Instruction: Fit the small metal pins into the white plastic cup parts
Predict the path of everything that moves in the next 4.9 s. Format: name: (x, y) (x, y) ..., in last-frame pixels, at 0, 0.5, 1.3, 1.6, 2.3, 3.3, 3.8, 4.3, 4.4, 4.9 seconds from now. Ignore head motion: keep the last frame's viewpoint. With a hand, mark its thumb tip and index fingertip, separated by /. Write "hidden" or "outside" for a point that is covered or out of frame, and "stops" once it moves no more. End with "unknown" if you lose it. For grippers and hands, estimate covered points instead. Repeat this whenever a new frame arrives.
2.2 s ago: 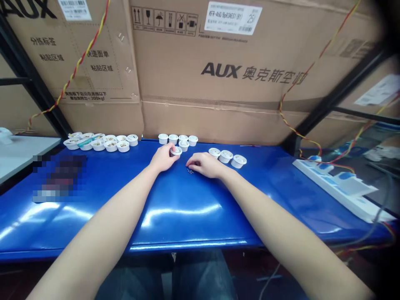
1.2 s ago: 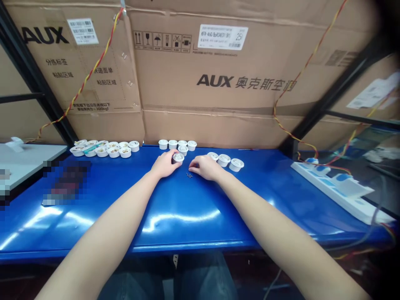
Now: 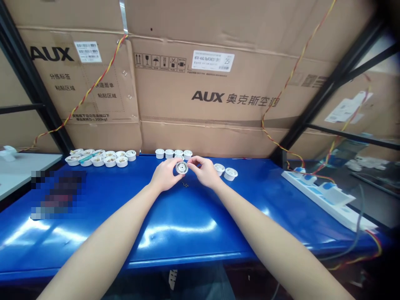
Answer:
white plastic cup part: (182, 167) (181, 168) (182, 169) (184, 169) (199, 166) stops
white plastic cup part: (179, 159) (179, 159) (179, 159) (179, 159) (179, 159) (171, 168) stops
left hand: (184, 173)/(184, 162) (185, 173)/(185, 162) (185, 173)/(185, 163) (185, 173)/(186, 164) (171, 167)/(171, 155) (174, 173)/(173, 162) stops
right hand: (187, 164)/(187, 166) (184, 167)/(184, 169) (184, 168)/(185, 168) (183, 168)/(188, 165) (196, 166)/(197, 161) (185, 181)/(182, 183) (182, 181)/(180, 182) (183, 179)/(180, 180) (183, 181)/(180, 181) (186, 180)/(181, 180)

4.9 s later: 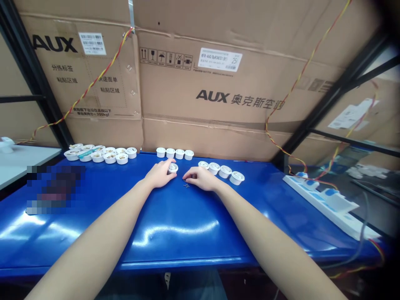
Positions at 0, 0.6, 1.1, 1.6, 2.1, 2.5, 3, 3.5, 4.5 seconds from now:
white plastic cup part: (173, 168) (173, 168) (175, 167) (182, 172) (183, 171) (183, 169) (185, 167) (194, 168) (194, 166)
white plastic cup part: (161, 152) (161, 152) (161, 152) (161, 152) (161, 152) (161, 152) (161, 152) (160, 152) (167, 165)
left hand: (176, 174)/(176, 163) (176, 174)/(176, 163) (174, 172)/(180, 162) (181, 175)/(188, 166) (183, 176)/(188, 165) (185, 174)/(188, 161) (182, 172)/(182, 159) (166, 162)/(164, 151) (171, 170)/(167, 168)
right hand: (187, 180)/(182, 180) (186, 180)/(184, 181) (187, 173)/(186, 176) (186, 170)/(188, 174) (186, 169)/(188, 174) (188, 164)/(186, 170) (183, 169)/(183, 159) (191, 169)/(190, 163) (191, 185)/(189, 187)

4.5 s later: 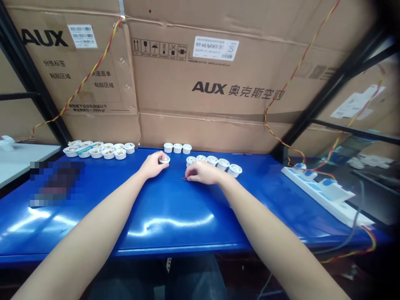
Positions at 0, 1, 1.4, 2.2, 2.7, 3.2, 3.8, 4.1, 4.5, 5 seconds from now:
white plastic cup part: (164, 159) (165, 160) (165, 160) (165, 160) (166, 160) (177, 163) (179, 166) (179, 164) (185, 159) (182, 164)
left hand: (168, 164)/(165, 163) (168, 165)/(165, 163) (169, 164)/(166, 163) (169, 165)/(169, 157) (169, 165)/(170, 155) (178, 169)/(180, 159) (181, 171)/(183, 162) (182, 170)/(183, 159) (174, 164)/(176, 151) (167, 156)/(171, 146)
right hand: (188, 179)/(185, 180) (182, 177)/(182, 178) (180, 176)/(179, 176) (178, 176)/(178, 178) (177, 175)/(177, 177) (185, 160)/(184, 164) (183, 165)/(184, 168) (179, 167)/(182, 164) (180, 164)/(180, 153) (179, 166)/(177, 159)

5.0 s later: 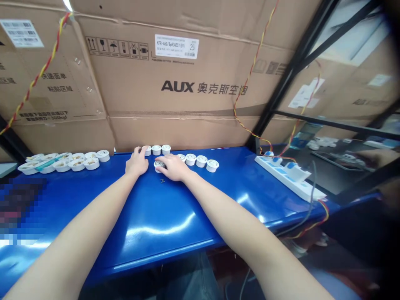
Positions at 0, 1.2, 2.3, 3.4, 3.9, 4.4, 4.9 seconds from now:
white plastic cup part: (159, 165) (180, 163) stops
white plastic cup part: (147, 150) (149, 168) (150, 168) (155, 170) (156, 170) (156, 168) (156, 163)
left hand: (146, 159)/(149, 148) (154, 172)/(155, 162) (154, 173)/(158, 165) (155, 175)/(160, 164) (157, 175)/(162, 165) (157, 173)/(160, 159) (158, 170)/(158, 154)
right hand: (157, 167)/(155, 161) (167, 176)/(159, 179) (166, 179)/(162, 179) (160, 167)/(161, 169) (159, 167)/(160, 169) (158, 162)/(159, 166) (152, 169)/(153, 160)

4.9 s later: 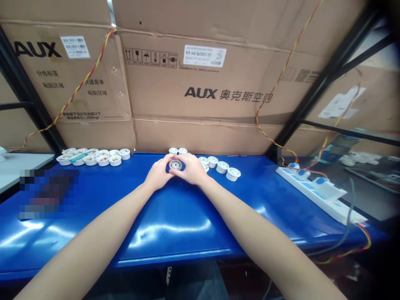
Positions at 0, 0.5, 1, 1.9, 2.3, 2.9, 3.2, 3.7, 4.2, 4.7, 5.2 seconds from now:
white plastic cup part: (176, 165) (196, 163) (198, 163) (203, 164) stops
white plastic cup part: (173, 151) (173, 151) (171, 156) (171, 168) (177, 169) (176, 170) (176, 167) (178, 166) (188, 167) (195, 163) (196, 166)
white plastic cup part: (182, 151) (182, 151) (182, 151) (182, 151) (182, 151) (182, 151) (182, 151) (182, 151) (182, 151) (177, 157) (162, 162)
left hand: (176, 172)/(177, 157) (172, 162)/(173, 151) (174, 161)/(172, 157) (173, 175)/(175, 165) (178, 175)/(180, 167) (179, 174)/(181, 165) (178, 172)/(179, 160) (180, 174)/(180, 163) (175, 162)/(180, 154) (179, 161)/(178, 159) (168, 165)/(164, 159)
right hand: (171, 171)/(172, 162) (190, 165)/(190, 162) (188, 165)/(185, 164) (184, 170)/(182, 173) (181, 167)/(181, 170) (179, 167)/(180, 171) (180, 165)/(179, 167) (173, 173)/(176, 159) (185, 169)/(185, 159) (193, 168)/(188, 162) (182, 186)/(178, 185)

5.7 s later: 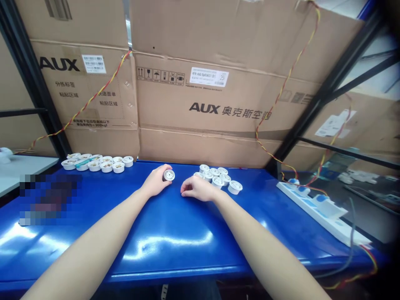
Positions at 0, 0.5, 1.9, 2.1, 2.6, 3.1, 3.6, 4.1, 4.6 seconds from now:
white plastic cup part: (198, 175) (198, 175) (198, 175) (198, 175) (198, 175) (193, 179) (184, 181) stops
white plastic cup part: (169, 175) (176, 177) (179, 180) (179, 180) (169, 175) (169, 176) (170, 177) (170, 178) (173, 181)
left hand: (171, 180)/(173, 170) (177, 182)/(180, 172) (183, 187)/(184, 176) (182, 187)/(183, 176) (173, 181)/(171, 173) (170, 181)/(172, 172) (174, 182)/(175, 174) (173, 183)/(173, 171) (170, 183)/(179, 178)
right hand: (183, 194)/(182, 195) (182, 178)/(182, 178) (181, 178)/(183, 180) (190, 172)/(187, 175) (202, 167)/(197, 164) (192, 179)/(190, 176) (183, 182)/(180, 176) (182, 189)/(179, 174) (188, 185)/(179, 177)

